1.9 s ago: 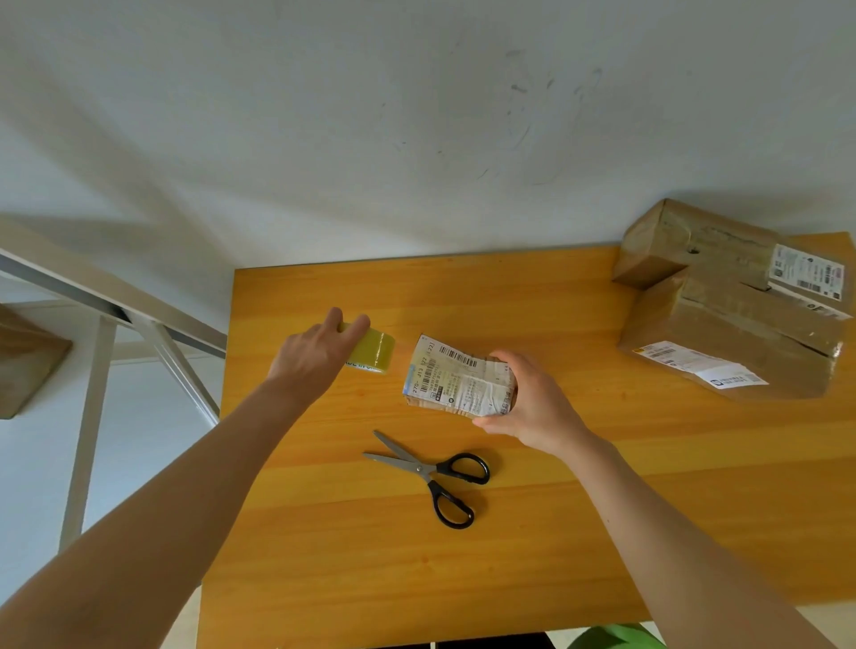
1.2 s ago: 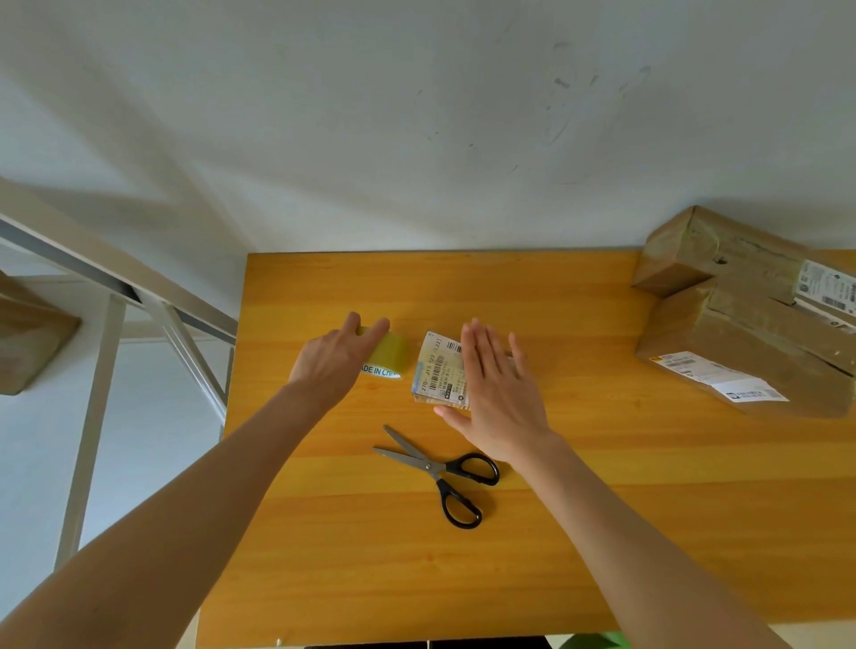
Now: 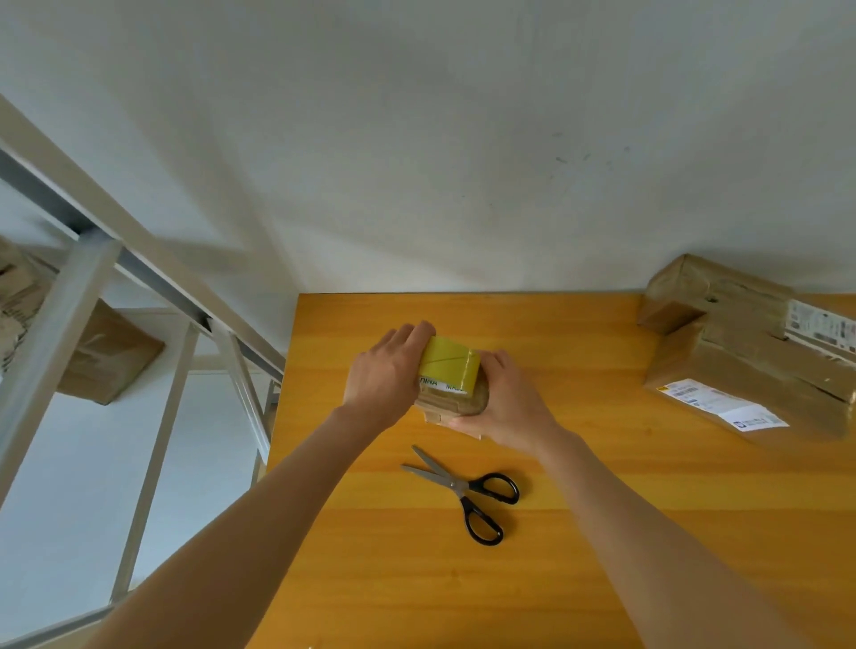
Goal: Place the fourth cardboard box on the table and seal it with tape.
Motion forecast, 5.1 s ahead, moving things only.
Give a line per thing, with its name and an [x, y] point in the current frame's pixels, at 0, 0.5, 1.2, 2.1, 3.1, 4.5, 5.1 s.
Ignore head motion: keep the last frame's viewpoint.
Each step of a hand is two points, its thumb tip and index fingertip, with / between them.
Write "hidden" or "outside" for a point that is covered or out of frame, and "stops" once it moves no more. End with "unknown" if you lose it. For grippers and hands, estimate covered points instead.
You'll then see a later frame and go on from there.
small cardboard box with shipping label: [455, 397] [495, 392] [499, 387] [489, 391] [482, 391] stops
yellowish roll of packing tape: [447, 367] [412, 365] [423, 377] [404, 388] [399, 388] [399, 389] [390, 380]
black-handled scissors: [463, 490] [463, 490] [463, 490] [463, 490] [464, 495] [455, 438] [461, 433]
left hand: [414, 363]/[428, 336] [384, 371]/[408, 332] [406, 382]/[424, 345] [430, 398]/[428, 368] [427, 403]/[427, 376] [431, 397]/[432, 372] [402, 394]/[413, 372]
right hand: [444, 419]/[460, 355] [488, 423]/[497, 352] [492, 418]/[511, 338] [484, 425]/[475, 360] [473, 500]/[486, 478] [433, 438]/[456, 466] [438, 433]/[462, 462]

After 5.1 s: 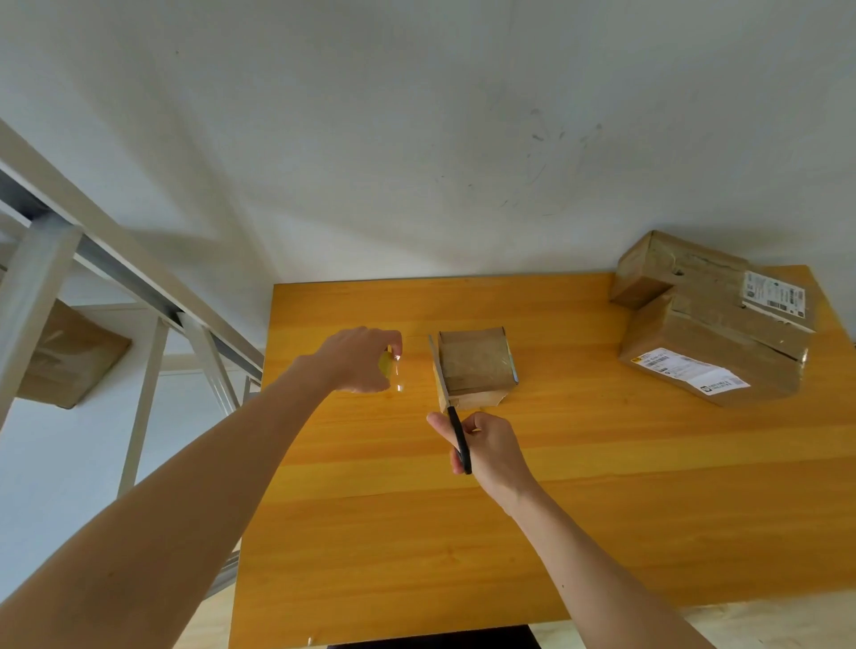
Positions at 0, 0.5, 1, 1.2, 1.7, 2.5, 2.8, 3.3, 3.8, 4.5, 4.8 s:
small cardboard box with shipping label: [477, 365] [477, 365] [477, 365] [477, 365] [477, 365] [467, 371] [471, 370] [483, 360] [471, 369] [446, 380] [449, 385]
yellowish roll of packing tape: [377, 364] [364, 376] [357, 390] [359, 407] stops
black-handled scissors: [452, 411] [447, 413] [448, 414] [447, 413] [449, 416] [448, 421] [443, 456] [467, 443] [469, 451] stops
left hand: [390, 378]/[399, 355] [384, 376]/[380, 373] [387, 397]/[396, 387] [395, 429]/[398, 413] [462, 349]/[457, 320] [458, 368]/[452, 343] [459, 363]/[456, 341] [508, 386]/[475, 312] [480, 394]/[476, 325] [465, 359]/[417, 356] [437, 359]/[409, 351]
right hand: [430, 412]/[454, 440] [424, 422]/[454, 442] [422, 427]/[451, 427] [424, 429]/[452, 431] [426, 433]/[458, 438] [419, 452]/[458, 461] [419, 464]/[461, 484] [474, 461]/[491, 436] [487, 458]/[488, 434] [466, 362]/[460, 351] [474, 358]/[461, 364]

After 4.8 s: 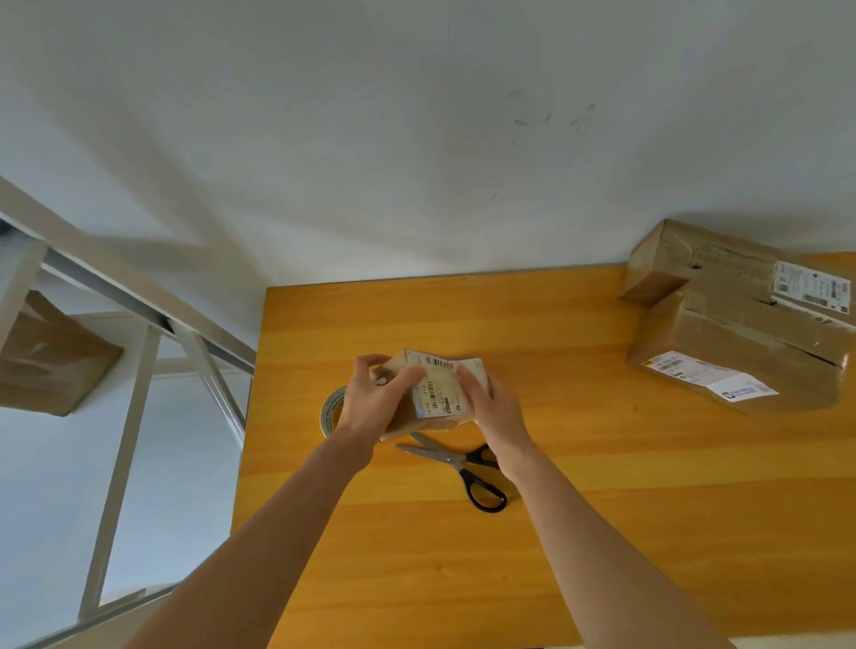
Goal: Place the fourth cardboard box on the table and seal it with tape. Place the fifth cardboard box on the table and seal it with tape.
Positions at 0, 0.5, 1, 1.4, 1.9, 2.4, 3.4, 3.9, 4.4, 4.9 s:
small cardboard box with shipping label: [432, 393] [487, 383] [504, 365] [568, 316] [591, 274] stops
left hand: [419, 366]/[393, 357] [458, 359]/[442, 321] [449, 415]/[493, 369] [523, 327]/[572, 296] [584, 304]/[591, 259] [563, 315]/[560, 269] outside outside outside outside
right hand: [461, 364]/[450, 370] [529, 378]/[538, 354] [543, 433]/[520, 375] [597, 343]/[582, 292] [605, 301]/[613, 249] [594, 314]/[614, 268] outside outside outside outside

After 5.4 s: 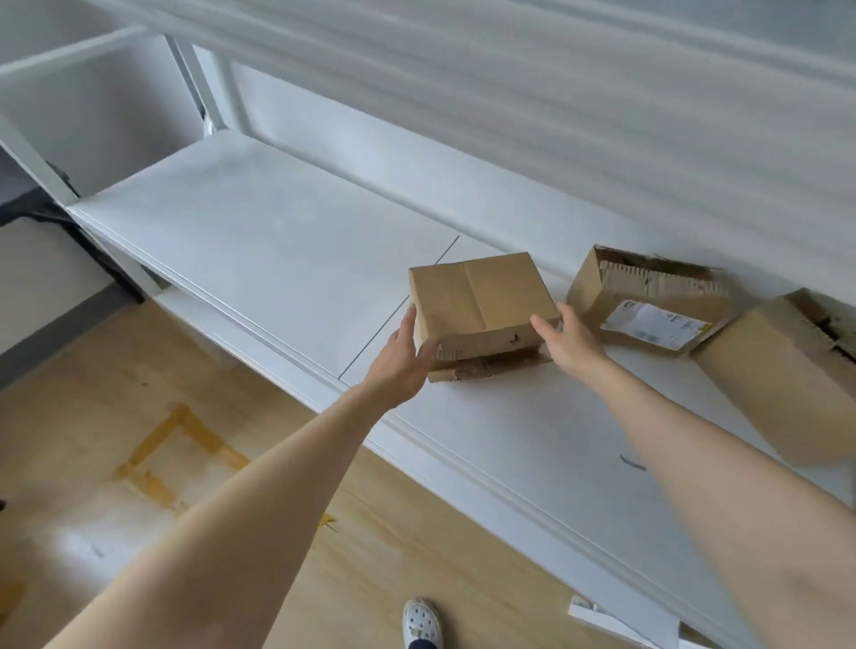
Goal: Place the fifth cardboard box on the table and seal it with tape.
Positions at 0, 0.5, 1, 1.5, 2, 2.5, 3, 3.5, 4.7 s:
cardboard box with torn flaps: [483, 314] [484, 312] [489, 364] [595, 629] outside outside outside outside outside
left hand: [434, 333]/[411, 300] [436, 320]/[421, 307] [418, 369]/[413, 343] [503, 612]/[506, 564] outside outside outside outside outside
right hand: [532, 311]/[558, 300] [533, 304]/[562, 301] [557, 376]/[570, 374] outside outside outside outside outside outside

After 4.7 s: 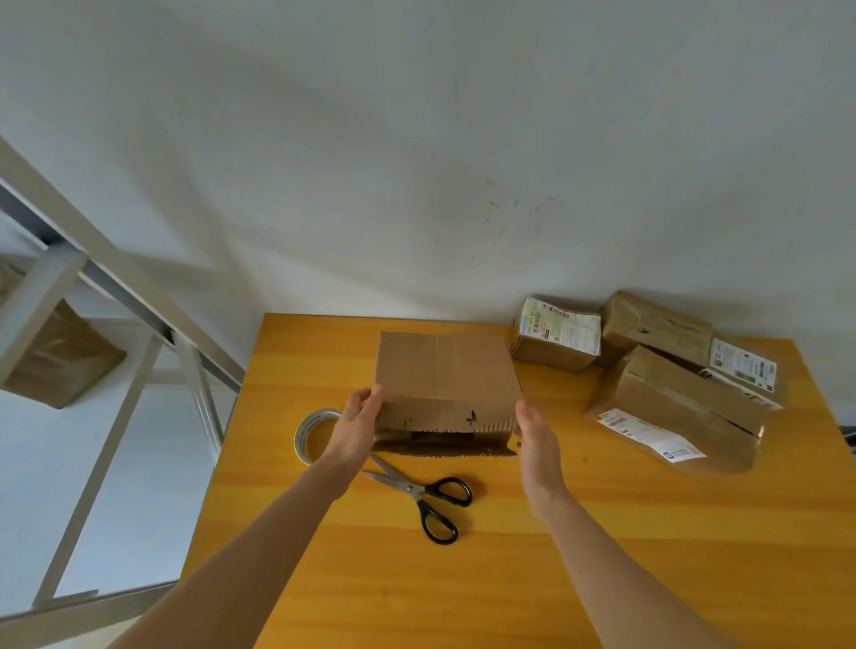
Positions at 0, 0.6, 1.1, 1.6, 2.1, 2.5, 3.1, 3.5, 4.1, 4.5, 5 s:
yellowish roll of packing tape: [322, 439] [322, 439] [322, 439] [322, 439] [322, 439] [332, 436] [326, 431] [306, 401] [326, 370] [334, 370] [358, 347]
left hand: [378, 382]/[381, 390] [381, 373]/[376, 365] [399, 389]/[407, 349] [426, 392]/[427, 361] [429, 398]/[412, 344] [321, 411]/[325, 396] [314, 451]/[321, 444] [279, 438]/[286, 426] [296, 387]/[305, 381] [318, 363]/[326, 354] [327, 368]/[334, 337]
right hand: [518, 400]/[511, 396] [506, 388]/[493, 400] [449, 402]/[458, 363] [442, 403]/[442, 371] [438, 402]/[461, 354] [426, 419]/[431, 399] [349, 467]/[342, 438] [321, 411]/[322, 374] [351, 356]/[350, 347] [357, 345]/[359, 347] [405, 349]/[406, 350]

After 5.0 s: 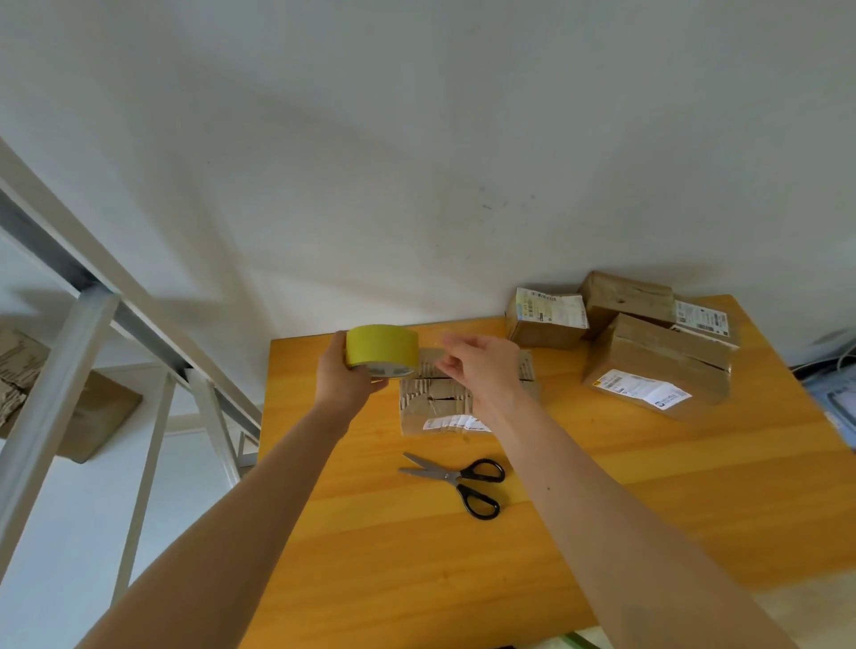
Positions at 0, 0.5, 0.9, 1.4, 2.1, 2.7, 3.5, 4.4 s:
yellowish roll of packing tape: [383, 351] [347, 367] [364, 377] [370, 379] [371, 377] [373, 376] [370, 381] [368, 384]
cardboard box with torn flaps: [468, 392] [468, 392] [468, 392] [468, 392] [468, 392] [468, 392] [463, 380] [455, 374]
left hand: [365, 371]/[368, 341] [316, 370]/[326, 346] [344, 378]/[348, 349] [343, 388]/[361, 351] [342, 389]/[368, 350] [343, 394]/[369, 357] [336, 392]/[369, 357] [333, 396]/[365, 351]
right hand: [442, 337]/[444, 338] [516, 346]/[522, 348] [547, 357]/[551, 358] [547, 370]/[551, 370] [541, 373]/[544, 372] [536, 376]/[537, 375] [528, 382]/[511, 378] [448, 352]/[465, 323]

